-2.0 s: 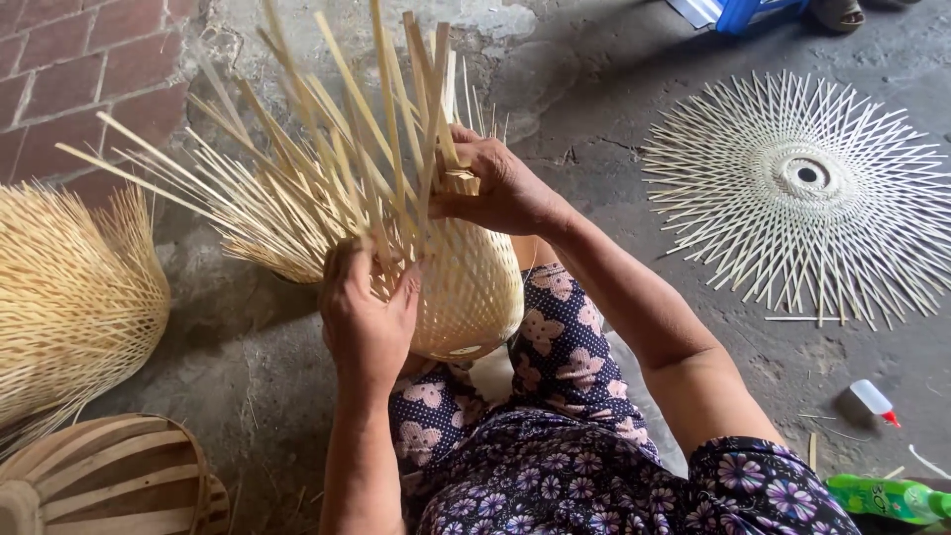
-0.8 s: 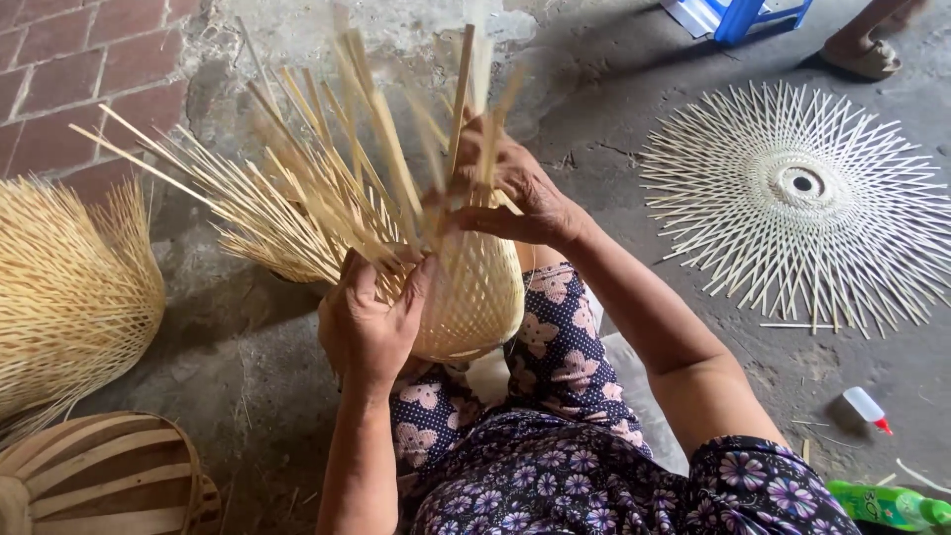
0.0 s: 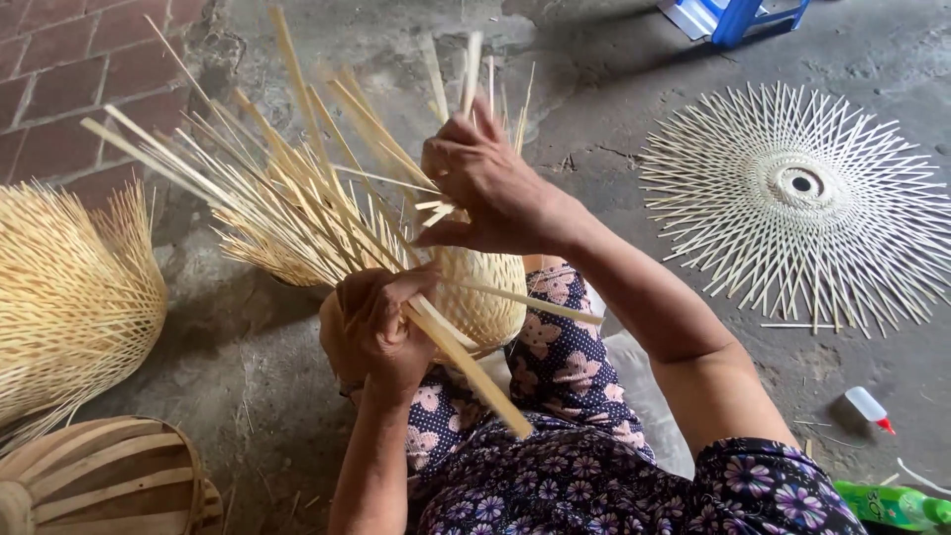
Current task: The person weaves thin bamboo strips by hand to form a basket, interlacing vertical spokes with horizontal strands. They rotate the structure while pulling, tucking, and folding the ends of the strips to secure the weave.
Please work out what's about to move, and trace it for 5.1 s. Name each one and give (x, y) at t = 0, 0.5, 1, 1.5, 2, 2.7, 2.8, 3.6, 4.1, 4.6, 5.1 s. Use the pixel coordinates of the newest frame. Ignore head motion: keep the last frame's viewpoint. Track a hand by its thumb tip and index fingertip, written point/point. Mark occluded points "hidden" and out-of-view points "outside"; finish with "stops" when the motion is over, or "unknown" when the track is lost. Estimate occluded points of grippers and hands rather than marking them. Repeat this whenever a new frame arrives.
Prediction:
left hand: (438, 277)/(417, 276) (418, 266)/(401, 276) (427, 263)/(406, 265) (412, 240)/(394, 246) (432, 280)/(427, 285) (425, 278)/(405, 277) (423, 279)/(400, 278) (404, 278)/(362, 253) (419, 279)/(388, 260) (422, 280)/(395, 277) (430, 286)/(412, 270)
right hand: (417, 242)/(452, 206) (417, 218)/(423, 192) (442, 210)/(453, 201) (427, 211)/(438, 193) (410, 238)/(425, 203) (421, 225)/(410, 197) (419, 223)/(406, 183) (415, 210)/(419, 193) (413, 219)/(421, 201) (416, 214)/(418, 196) (420, 211)/(415, 186)

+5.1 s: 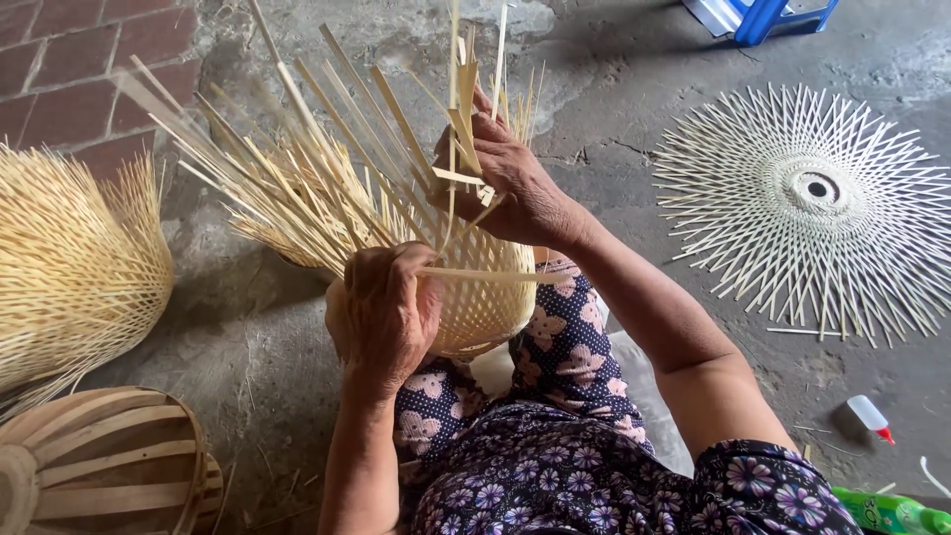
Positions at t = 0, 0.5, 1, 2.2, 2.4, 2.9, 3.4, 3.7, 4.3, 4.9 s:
left hand: (442, 272)/(426, 255) (426, 271)/(439, 266) (433, 257)/(410, 252) (458, 259)/(451, 251) (458, 261)/(453, 255) (443, 240)/(420, 243) (419, 255)/(419, 268) (437, 259)/(430, 254) (429, 250)/(409, 251) (415, 231)/(398, 234)
right hand: (437, 195)/(433, 169) (420, 215)/(433, 194) (436, 244)/(437, 219) (434, 212)/(438, 177) (423, 222)/(413, 186) (450, 229)/(455, 203) (432, 204)/(430, 165) (437, 226)/(442, 194) (418, 203)/(442, 175) (416, 206)/(408, 141)

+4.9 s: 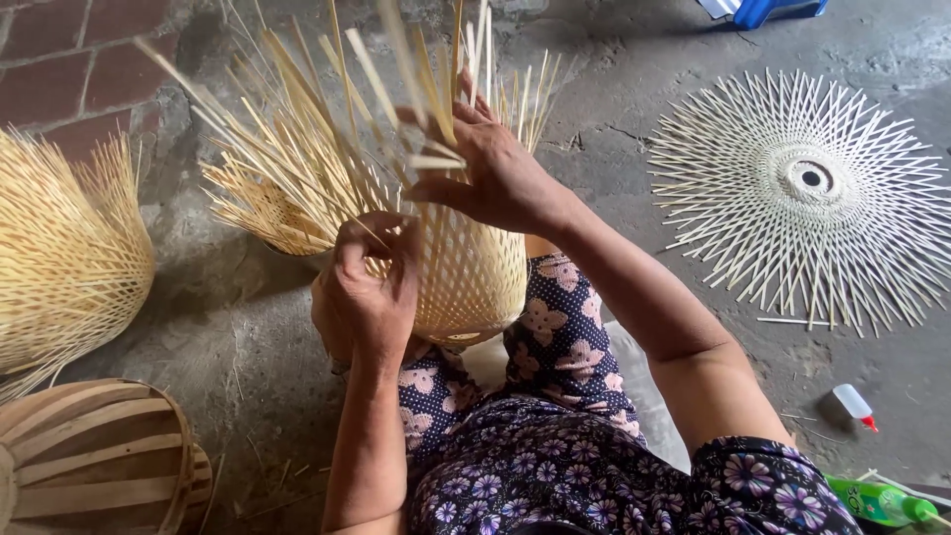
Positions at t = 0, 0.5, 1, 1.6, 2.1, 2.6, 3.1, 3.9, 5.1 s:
left hand: (410, 223)/(393, 226) (418, 259)/(418, 260) (422, 249)/(403, 247) (397, 247)/(382, 244) (432, 248)/(403, 232) (439, 247)/(421, 228) (451, 253)/(444, 243) (438, 247)/(429, 244) (423, 239)/(401, 251)
right hand: (411, 197)/(402, 131) (402, 229)/(438, 191) (434, 234)/(429, 213) (494, 170)/(501, 166) (451, 172)/(461, 159) (448, 173)/(462, 160) (413, 192)/(446, 164) (434, 178)/(438, 132) (420, 210)/(439, 191)

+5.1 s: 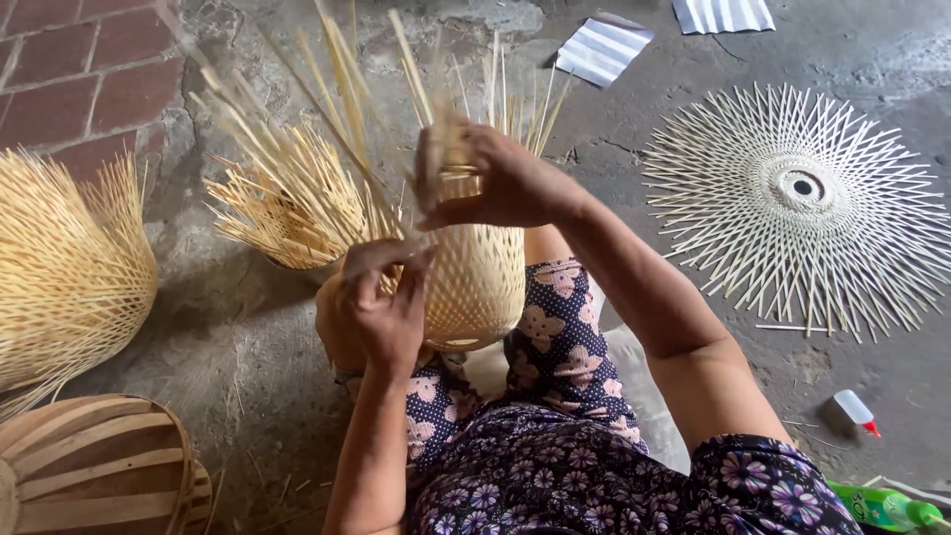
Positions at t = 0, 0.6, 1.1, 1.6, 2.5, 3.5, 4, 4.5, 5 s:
left hand: (421, 245)/(399, 256) (380, 227)/(358, 203) (426, 252)/(395, 225) (432, 256)/(415, 250) (434, 243)/(413, 244) (417, 249)/(408, 252) (421, 252)/(405, 243) (434, 239)/(415, 227) (426, 255)/(399, 239)
right hand: (418, 216)/(436, 197) (415, 194)/(433, 179) (451, 176)/(459, 171) (441, 180)/(444, 171) (451, 227)/(446, 207) (411, 222)/(414, 197) (419, 212)/(417, 177) (421, 219)/(437, 187) (430, 220)/(437, 191)

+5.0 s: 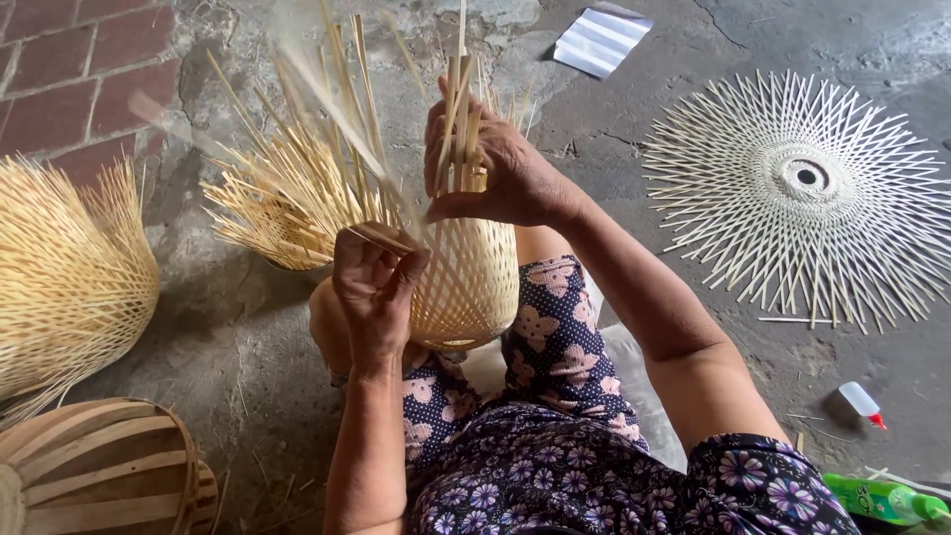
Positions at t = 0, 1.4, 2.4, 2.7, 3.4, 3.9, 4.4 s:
left hand: (421, 255)/(393, 240) (429, 254)/(438, 244) (392, 225)/(372, 219) (401, 228)/(369, 227) (437, 260)/(412, 229) (427, 264)/(420, 256) (431, 245)/(415, 242)
right hand: (425, 220)/(430, 191) (399, 220)/(428, 179) (431, 200)/(441, 176) (441, 177)/(451, 157) (436, 207)/(420, 155) (419, 210)/(422, 192) (445, 219)/(446, 206)

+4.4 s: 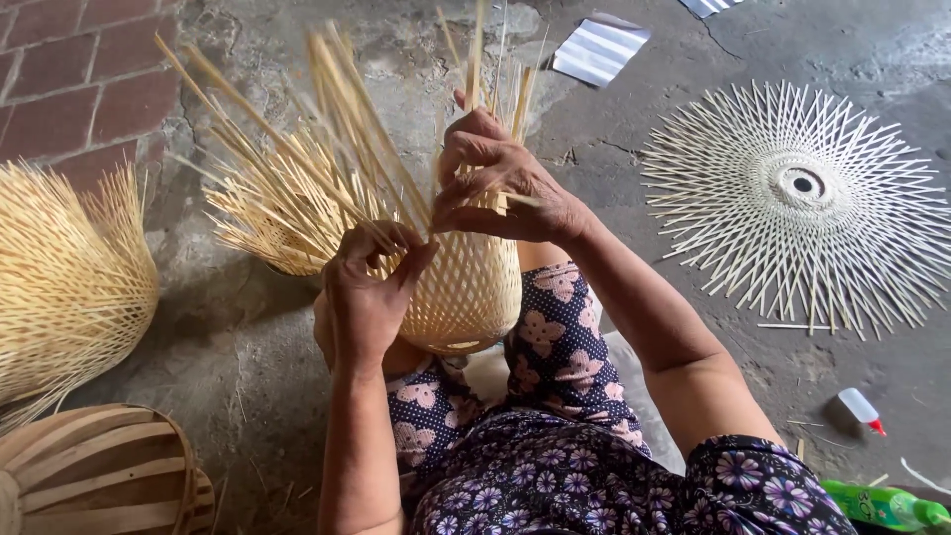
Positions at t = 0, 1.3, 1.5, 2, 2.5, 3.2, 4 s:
left hand: (432, 248)/(416, 245) (417, 265)/(413, 264) (413, 259)/(415, 260) (419, 255)/(405, 245) (416, 254)/(395, 248) (410, 252)/(417, 267) (424, 247)/(406, 245)
right hand: (447, 222)/(447, 209) (419, 203)/(413, 148) (408, 223)/(405, 188) (433, 227)/(439, 204) (419, 203)/(417, 185) (416, 207)/(418, 169) (420, 215)/(432, 194)

